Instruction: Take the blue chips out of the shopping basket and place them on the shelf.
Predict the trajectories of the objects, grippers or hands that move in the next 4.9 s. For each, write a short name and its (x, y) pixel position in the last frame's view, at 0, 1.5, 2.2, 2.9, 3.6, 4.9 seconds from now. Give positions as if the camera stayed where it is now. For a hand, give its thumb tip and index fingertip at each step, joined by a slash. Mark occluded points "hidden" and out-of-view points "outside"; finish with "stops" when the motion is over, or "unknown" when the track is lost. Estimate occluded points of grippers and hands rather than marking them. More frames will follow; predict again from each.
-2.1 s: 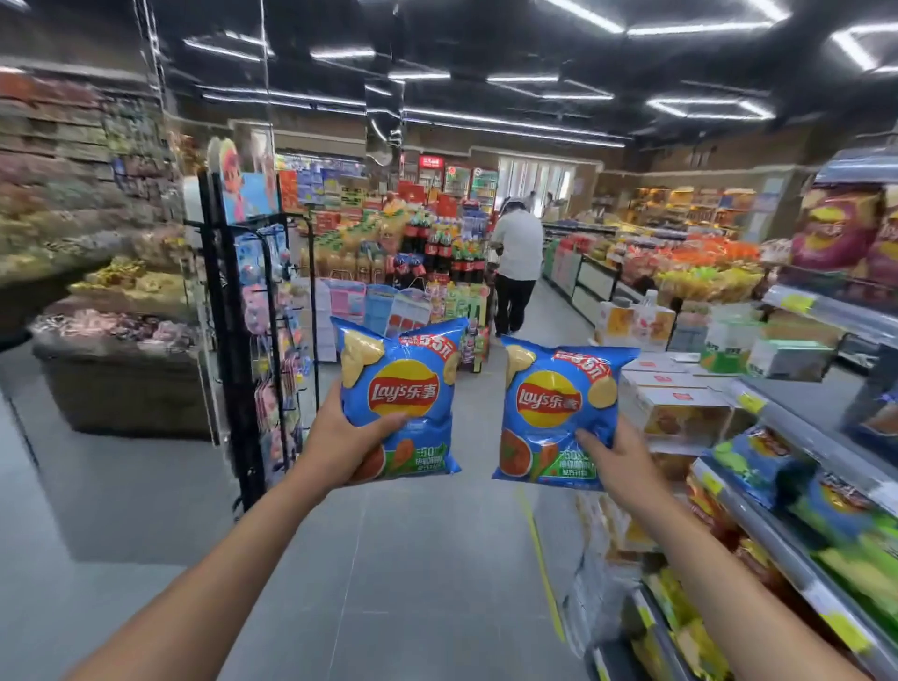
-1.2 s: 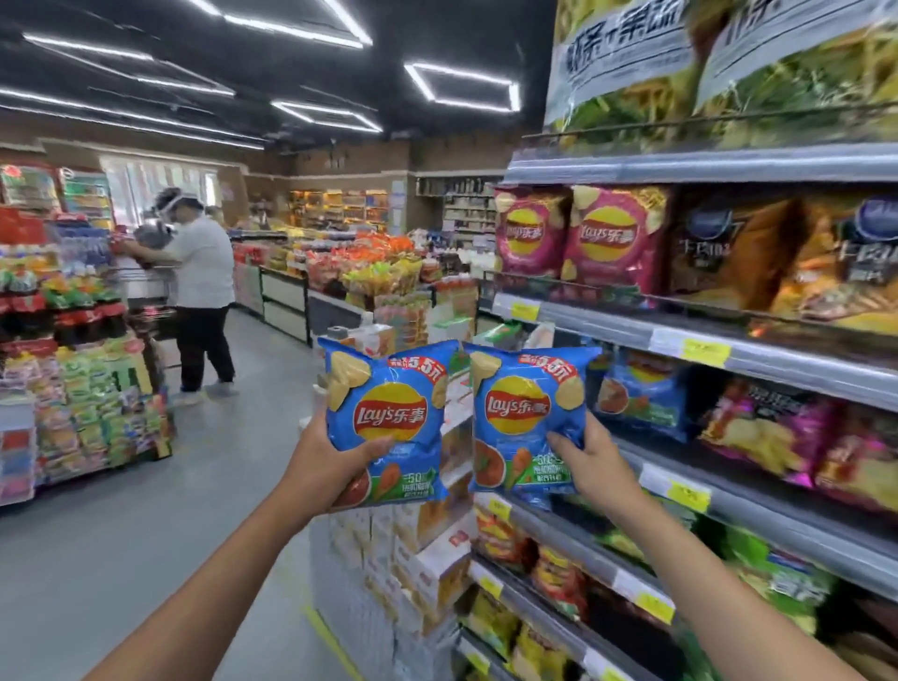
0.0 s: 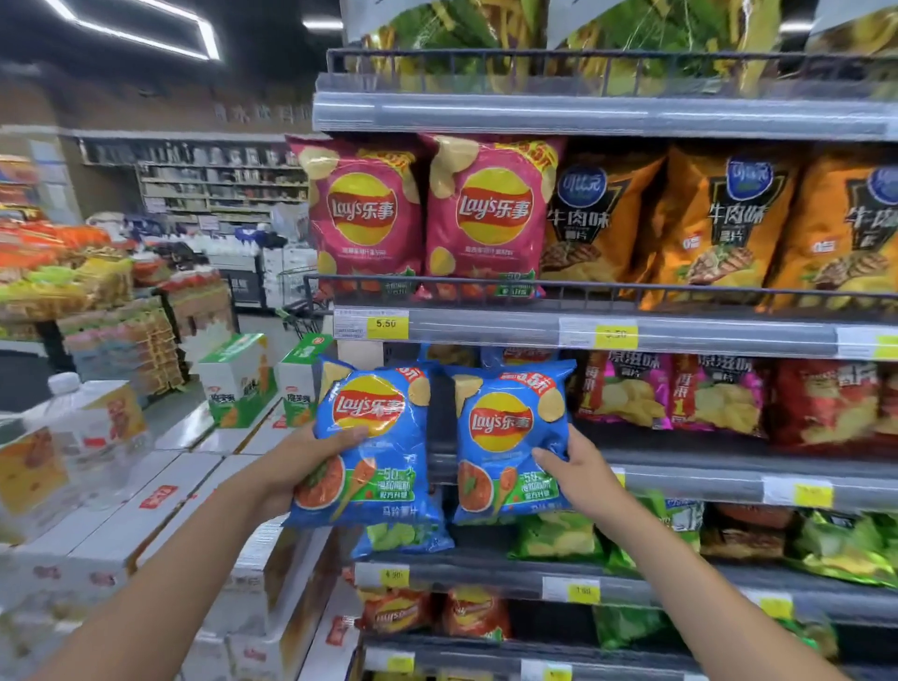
blue Lay's chip bag: (365, 444) (424, 375) (427, 364) (413, 364) hidden hidden
blue Lay's chip bag: (511, 441) (549, 449) (549, 449) (485, 426) (405, 390) (424, 382)
left hand: (377, 447)/(372, 427) (417, 381)/(406, 374) (434, 369)/(414, 362) (401, 384)/(406, 387) (387, 376)/(381, 371) (409, 404)/(397, 386)
right hand: (534, 448)/(523, 421) (571, 462)/(565, 442) (569, 457)/(563, 434) (506, 435)/(501, 420) (413, 403)/(455, 393) (440, 400)/(472, 393)

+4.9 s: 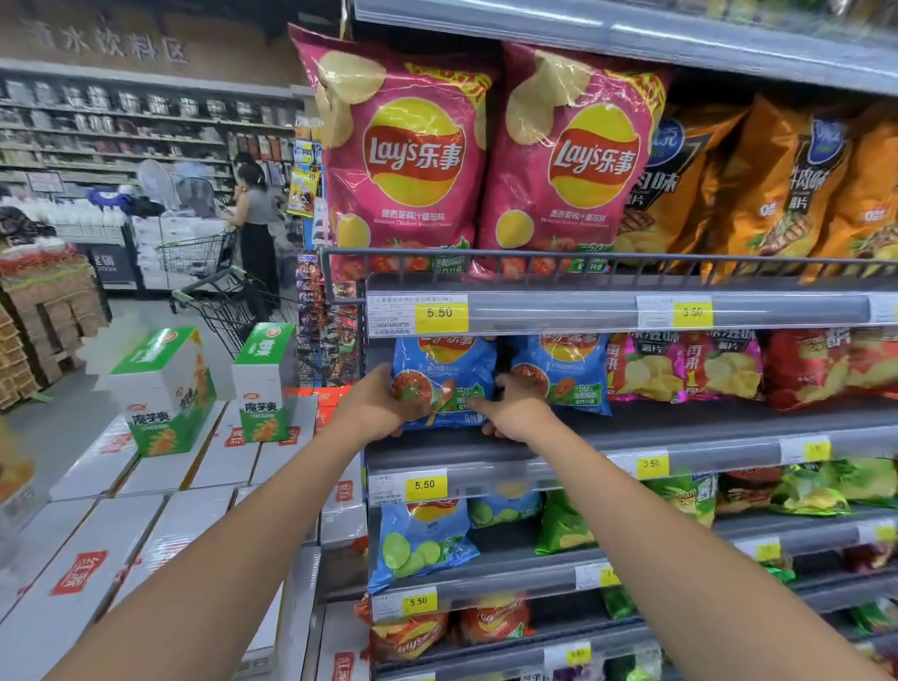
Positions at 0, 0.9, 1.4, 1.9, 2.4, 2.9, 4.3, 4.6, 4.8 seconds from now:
pink Lay's chip bag: (407, 157) (407, 157) (407, 157) (407, 157) (414, 170) (385, 173) (426, 165) stops
pink Lay's chip bag: (575, 163) (575, 163) (575, 163) (575, 163) (574, 177) (546, 175) (578, 171) stops
orange Copico beef chip bag: (673, 183) (673, 183) (673, 183) (673, 183) (673, 183) (673, 183) (673, 183) (673, 183) (654, 184)
left hand: (430, 405)/(409, 385) (426, 402)/(404, 372) (434, 410)/(413, 377) (493, 298)/(494, 244) (453, 173)/(334, 112) (389, 148)/(336, 138) (430, 166)/(316, 123) (584, 215)/(597, 190) (641, 217)/(661, 193)
right hand: (466, 396)/(493, 383) (469, 394)/(497, 363) (503, 404)/(511, 377) (613, 271)/(632, 207) (563, 161)/(627, 133) (538, 149)/(586, 146) (662, 131)/(643, 139) (684, 182)/(681, 141) (670, 171)/(667, 120)

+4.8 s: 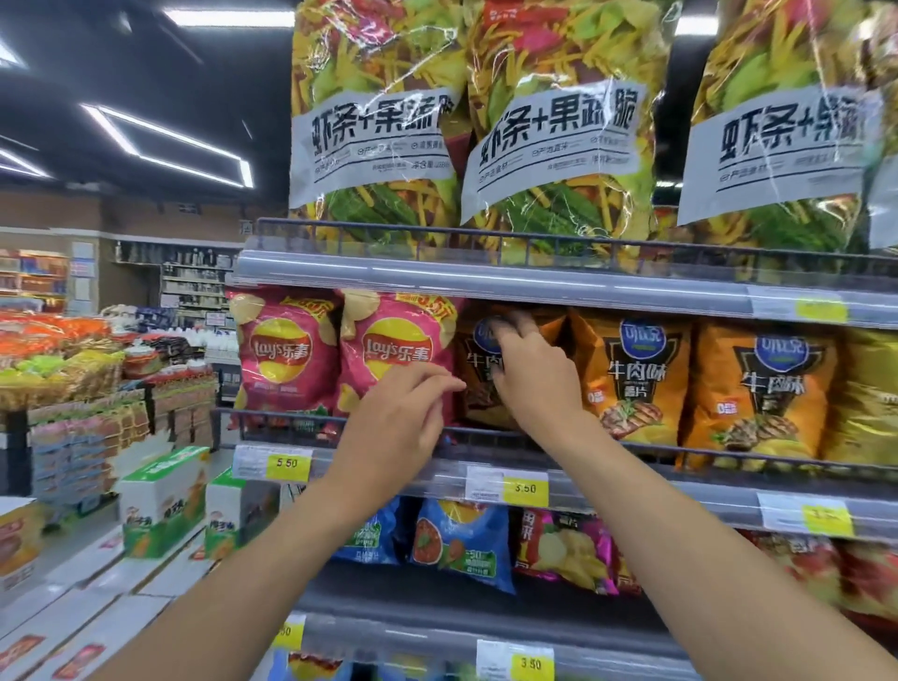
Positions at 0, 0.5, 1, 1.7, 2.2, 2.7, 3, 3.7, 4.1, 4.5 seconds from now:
orange Copico beef chip bag: (631, 379) (631, 379) (631, 379) (623, 382) (609, 378) (623, 378) (625, 377) (612, 378) (609, 378) (618, 378)
orange Copico beef chip bag: (762, 397) (762, 397) (762, 397) (762, 397) (762, 397) (756, 394) (738, 391) (727, 389) (733, 388) (744, 392)
left hand: (436, 401)/(458, 382) (432, 396)/(451, 376) (431, 391)/(449, 383) (523, 404)/(527, 357) (540, 409)/(538, 359) (623, 422)/(561, 400) (624, 418)/(570, 409) (620, 417)/(572, 414) (625, 419)/(565, 409) (656, 412)/(615, 357)
right hand: (499, 360)/(494, 322) (536, 341)/(526, 332) (535, 326)/(528, 322) (608, 397)/(623, 353) (585, 390)/(609, 345) (738, 415)/(812, 372) (724, 419)/(805, 389) (722, 415)/(799, 362) (723, 416)/(802, 363) (838, 433)/(860, 393)

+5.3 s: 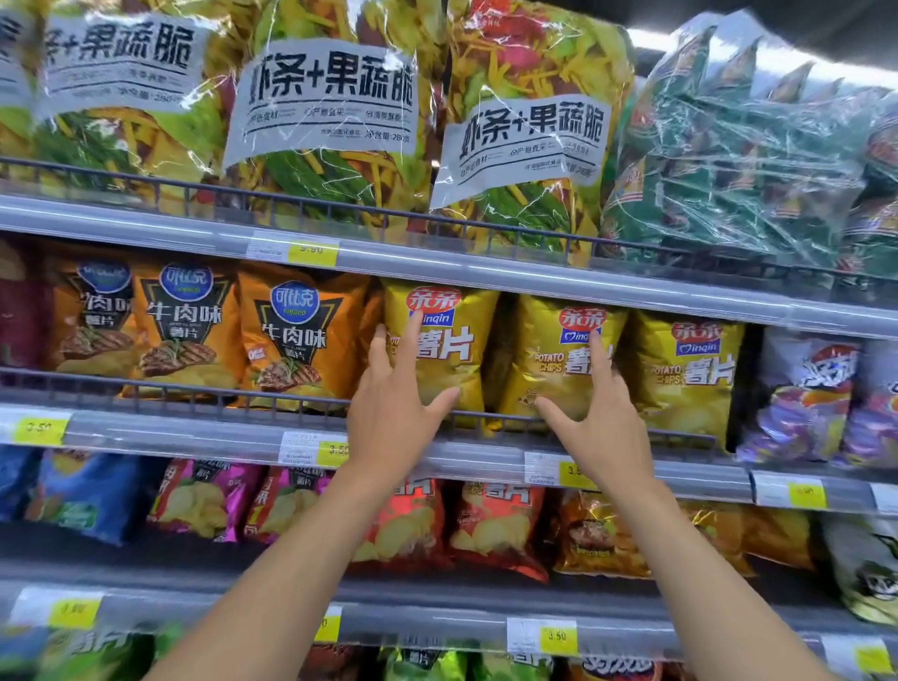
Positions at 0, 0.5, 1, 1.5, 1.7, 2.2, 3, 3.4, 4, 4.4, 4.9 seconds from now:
yellow Qinqin chip bag: (435, 351) (445, 354) (444, 352) (458, 354) (443, 351) stops
yellow Qinqin chip bag: (688, 376) (688, 376) (688, 376) (688, 376) (688, 376) (670, 375) (673, 377) (682, 376) stops
left hand: (460, 385)/(414, 307) (466, 388)/(429, 312) (467, 363)/(413, 338) (480, 360)/(424, 339) (485, 364)/(404, 304) (552, 407)/(556, 359) (575, 413)/(584, 361) (588, 425)/(581, 369) (605, 575)/(607, 528) (628, 606)/(578, 539) (624, 562)/(549, 497)
right hand: (536, 396)/(597, 330) (526, 394)/(585, 324) (533, 393)/(604, 324) (542, 396)/(615, 326) (591, 379)/(637, 337) (650, 388)/(734, 346) (651, 401)/(739, 358) (667, 418)/(754, 370) (709, 584)/(769, 519) (720, 612)/(773, 568) (689, 563)/(735, 524)

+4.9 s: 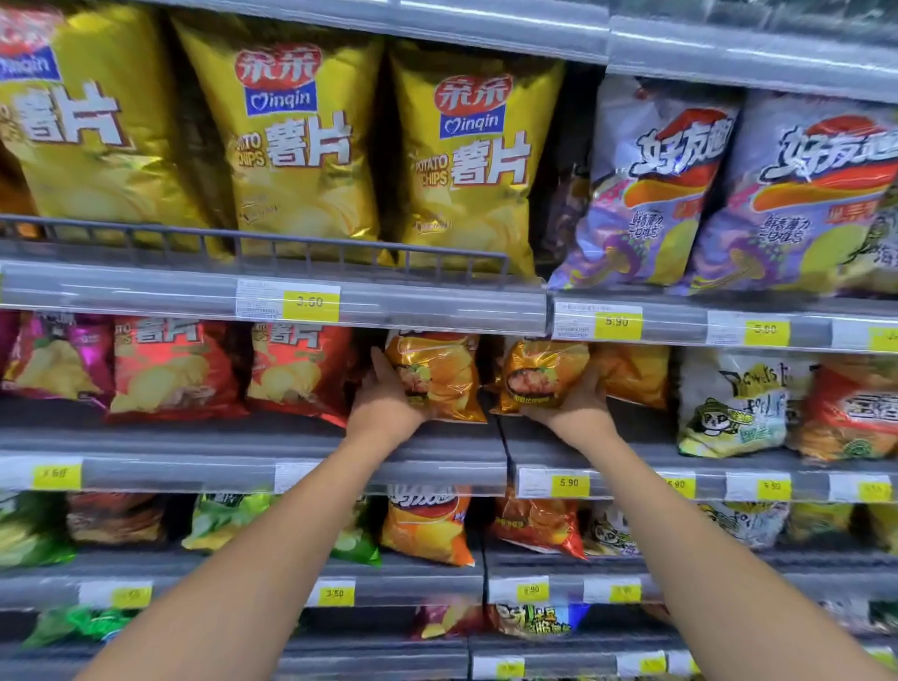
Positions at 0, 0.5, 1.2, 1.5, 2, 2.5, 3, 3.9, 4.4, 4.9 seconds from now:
red chip bag: (171, 368) (171, 368) (171, 368) (171, 368) (171, 368) (171, 368) (171, 368) (186, 364) (199, 361) (206, 358)
red chip bag: (299, 368) (299, 368) (299, 368) (299, 368) (299, 368) (299, 368) (299, 368) (305, 364) (321, 365) (323, 361)
left hand: (441, 408)/(372, 344) (445, 399)/(384, 351) (440, 395)/(381, 343) (440, 395)/(381, 342) (442, 394)/(382, 342) (446, 396)/(378, 338) (356, 410)/(346, 358) (183, 396)/(110, 332) (198, 387)/(126, 321) (207, 382)/(138, 318)
right hand: (517, 407)/(586, 367) (523, 397)/(590, 360) (523, 395)/(589, 356) (522, 395)/(584, 358) (524, 395)/(588, 356) (522, 401)/(589, 360) (448, 414)/(487, 362) (275, 396)/(344, 352) (283, 389)/(368, 353) (285, 386)/(368, 351)

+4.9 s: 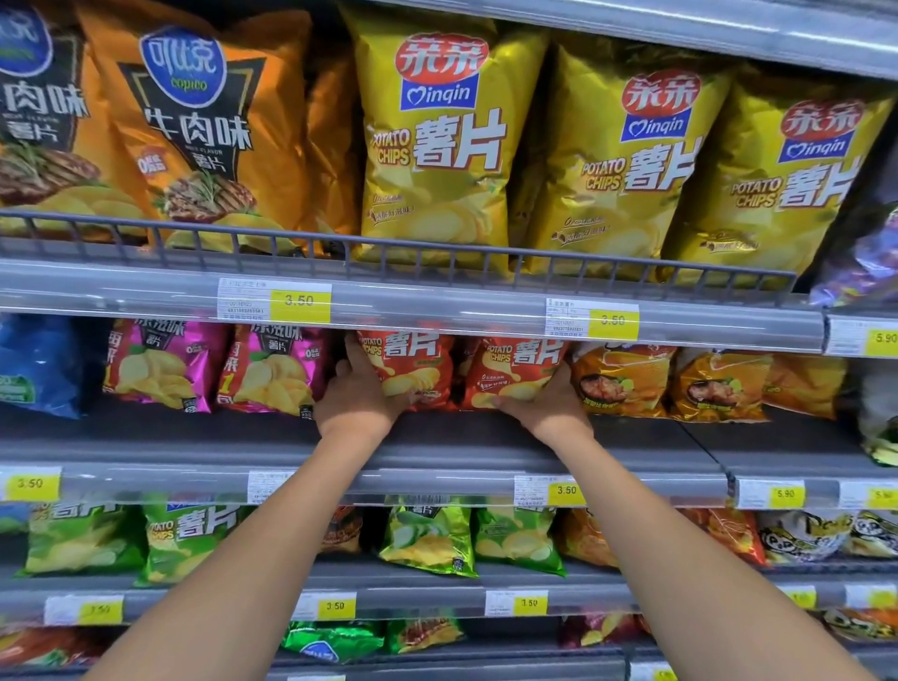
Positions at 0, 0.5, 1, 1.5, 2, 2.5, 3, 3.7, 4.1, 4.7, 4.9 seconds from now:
magenta chip bag: (161, 364) (161, 364) (161, 364) (161, 364) (161, 364) (153, 359) (177, 361) (188, 359) (194, 361) stops
magenta chip bag: (272, 369) (272, 369) (272, 369) (272, 369) (272, 369) (274, 364) (294, 365) (313, 362) (316, 361) stops
left hand: (416, 394)/(346, 330) (418, 399)/(348, 328) (408, 433)/(357, 371) (296, 551)/(258, 446) (144, 495)/(105, 402) (145, 417)/(121, 393) (175, 398)/(111, 331) (200, 387)/(113, 320) (200, 389)/(119, 320) (190, 387)/(99, 342) (192, 382)/(105, 341)
right hand: (489, 397)/(551, 361) (487, 399)/(565, 363) (519, 442)/(570, 397) (417, 531)/(448, 421) (253, 493)/(279, 388) (229, 423)/(289, 414) (243, 401)/(342, 352) (267, 386)/(348, 346) (273, 383)/(351, 344) stops

